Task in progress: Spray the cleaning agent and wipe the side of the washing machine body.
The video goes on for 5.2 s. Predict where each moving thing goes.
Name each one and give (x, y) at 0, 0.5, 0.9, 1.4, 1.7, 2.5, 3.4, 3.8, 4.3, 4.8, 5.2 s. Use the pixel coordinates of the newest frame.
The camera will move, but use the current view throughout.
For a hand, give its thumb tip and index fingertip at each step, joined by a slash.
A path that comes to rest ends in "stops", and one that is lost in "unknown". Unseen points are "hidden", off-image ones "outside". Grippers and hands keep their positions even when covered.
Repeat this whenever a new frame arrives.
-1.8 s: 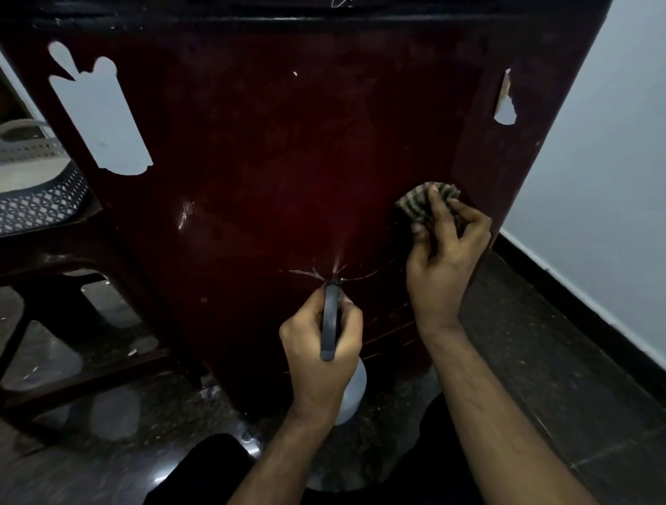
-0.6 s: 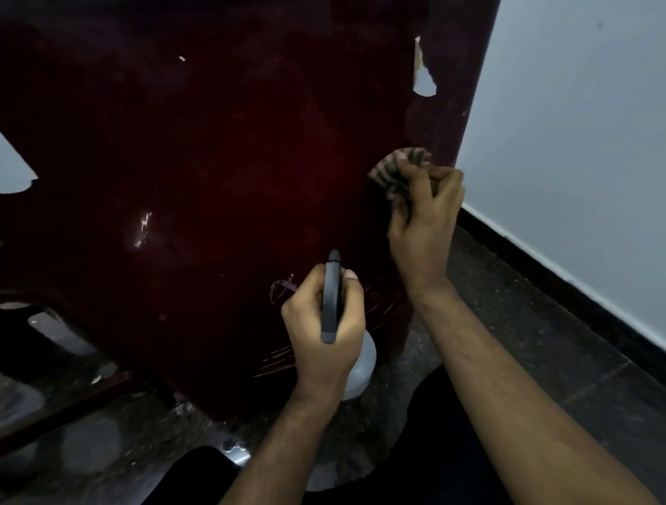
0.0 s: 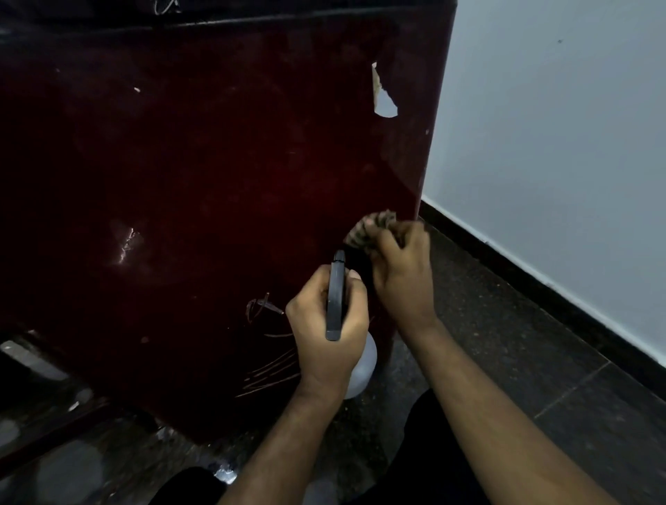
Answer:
white spray bottle with dark grey trigger head: (334, 325) (331, 347) (309, 383) (276, 392) (265, 398) (225, 414) (210, 420) (251, 402) (296, 386) (316, 380) (318, 388)
striped cleaning cloth: (370, 230) (368, 243) (337, 263) (298, 280) (283, 258) (280, 298) (262, 312) (299, 302) (357, 275) (359, 277) (369, 276)
left hand: (350, 274)/(351, 303) (348, 295)/(346, 327) (324, 332)/(323, 363) (288, 340)/(288, 370) (276, 345)/(276, 376) (239, 360)/(240, 389) (221, 363)/(227, 389) (265, 352)/(268, 378) (309, 344)/(307, 369) (329, 341)/(324, 362) (333, 345)/(333, 363)
right hand: (375, 247)/(371, 222) (373, 258)/(372, 233) (345, 279)/(342, 253) (305, 297)/(300, 272) (287, 276)/(287, 248) (284, 313)/(285, 289) (274, 324)/(252, 312) (302, 312)/(283, 297) (362, 286)/(355, 261) (357, 285)/(367, 259) (374, 291)/(372, 268)

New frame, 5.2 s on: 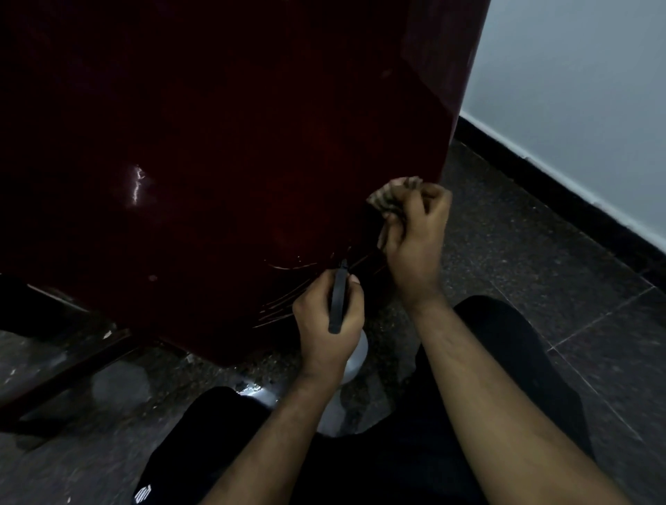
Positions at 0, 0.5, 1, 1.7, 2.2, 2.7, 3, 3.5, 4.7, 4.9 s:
white spray bottle with dark grey trigger head: (336, 322) (364, 302) (351, 309) (289, 345) (252, 366) (260, 366) (270, 374) (265, 363) (321, 331) (329, 344)
striped cleaning cloth: (392, 197) (400, 202) (378, 227) (304, 239) (288, 254) (306, 248) (307, 247) (285, 268) (351, 253) (381, 254)
left hand: (351, 277)/(352, 296) (382, 263)/(380, 288) (369, 269)/(371, 288) (299, 303)/(303, 324) (259, 321)/(269, 335) (267, 323)/(277, 339) (279, 331)/(286, 345) (274, 322)/(276, 348) (332, 301)/(328, 323) (346, 309)/(341, 332)
right hand: (399, 214)/(397, 187) (400, 218)/(405, 190) (381, 238)/(387, 209) (314, 257)/(310, 228) (290, 266)/(279, 243) (313, 261)/(303, 241) (314, 262)/(308, 239) (307, 277)/(275, 274) (354, 266)/(338, 250) (366, 267)/(377, 247)

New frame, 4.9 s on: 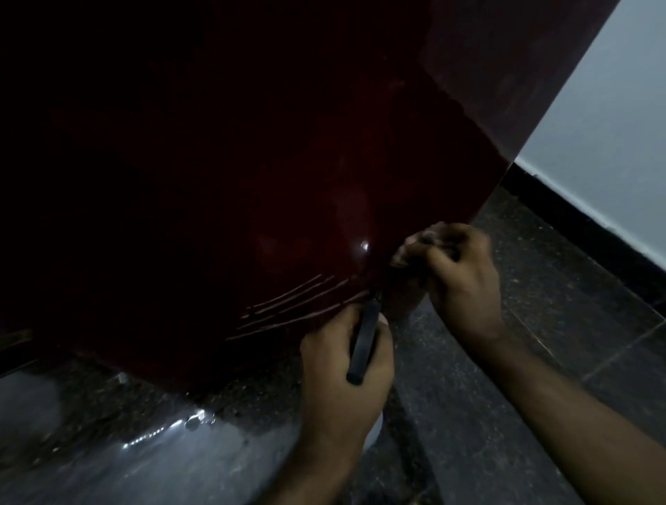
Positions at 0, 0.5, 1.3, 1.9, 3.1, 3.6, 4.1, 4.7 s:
white spray bottle with dark grey trigger head: (358, 369) (425, 332) (382, 350) (391, 371) (337, 401) (335, 410) (331, 398) (341, 404)
striped cleaning cloth: (423, 246) (462, 220) (464, 208) (433, 254) (377, 278) (352, 299) (357, 290) (318, 276)
left hand: (385, 316)/(377, 350) (449, 293)/(430, 317) (414, 298)/(403, 322) (420, 324)/(408, 340) (372, 354)/(360, 360) (365, 363)/(357, 371) (352, 352)/(347, 362) (365, 357)/(359, 356)
right hand: (401, 261)/(415, 237) (458, 224)/(481, 198) (459, 226)/(470, 198) (437, 259)/(447, 231) (375, 294)/(369, 274) (358, 313)/(341, 302) (356, 304)/(340, 293) (310, 288)/(297, 271)

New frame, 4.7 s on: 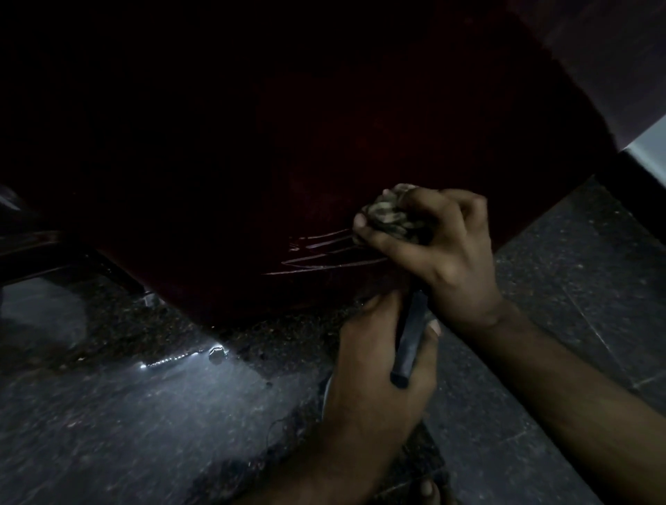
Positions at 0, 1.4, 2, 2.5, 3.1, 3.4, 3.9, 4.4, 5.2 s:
white spray bottle with dark grey trigger head: (403, 370) (342, 402) (326, 390) (309, 404) (311, 407) (360, 402) (420, 371) (453, 317) outside
striped cleaning cloth: (392, 214) (336, 247) (312, 231) (279, 252) (283, 286) (353, 262) (400, 261) (457, 231) outside
left hand: (438, 320)/(432, 318) (377, 330)/(351, 328) (336, 333)/(307, 321) (332, 346)/(302, 339) (343, 348)/(317, 348) (388, 349)/(364, 350) (445, 329)/(429, 320) (489, 273)/(467, 267) outside
right hand: (378, 229)/(368, 204) (322, 274)/(303, 281) (297, 262)/(295, 238) (280, 271)/(256, 246) (292, 306)/(273, 286) (358, 275)/(337, 256) (398, 275)/(382, 257) (440, 250)/(439, 243) outside

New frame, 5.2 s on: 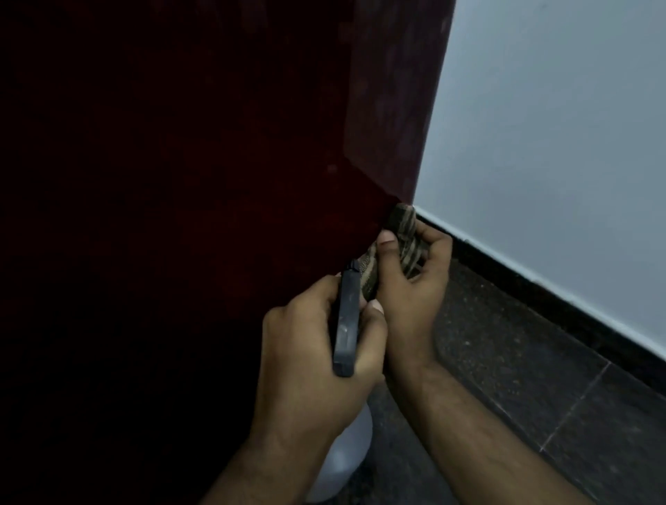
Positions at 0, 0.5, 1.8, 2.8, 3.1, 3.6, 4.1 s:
white spray bottle with dark grey trigger head: (344, 359) outside hidden hidden hidden hidden hidden
striped cleaning cloth: (401, 239) outside hidden hidden hidden hidden hidden
right hand: (389, 234)/(408, 226) outside unknown

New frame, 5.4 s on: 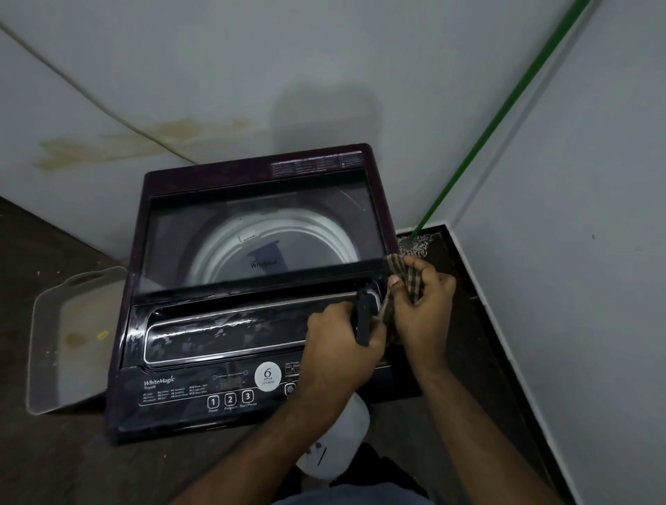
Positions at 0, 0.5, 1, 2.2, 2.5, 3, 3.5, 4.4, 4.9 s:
white spray bottle with dark grey trigger head: (362, 337) (350, 317) (358, 254) (226, 262) (162, 285) (133, 358) (95, 432) outside hidden
striped cleaning cloth: (404, 277) (378, 240) (370, 198) (213, 170) (156, 183) (136, 253) (114, 310) (129, 363) hidden
left hand: (371, 319)/(363, 341) (362, 286)/(357, 293) (368, 226)/(363, 225) (234, 229)/(230, 236) (167, 250)/(164, 257) (137, 320)/(133, 328) (102, 391)/(101, 397) (91, 504)/outside unknown
right hand: (396, 279)/(407, 259) (378, 250)/(384, 233) (374, 211)/(379, 191) (227, 178)/(216, 166) (172, 190)/(157, 178) (132, 244)/(122, 249) (111, 302)/(100, 307) (83, 412)/(74, 399) unknown

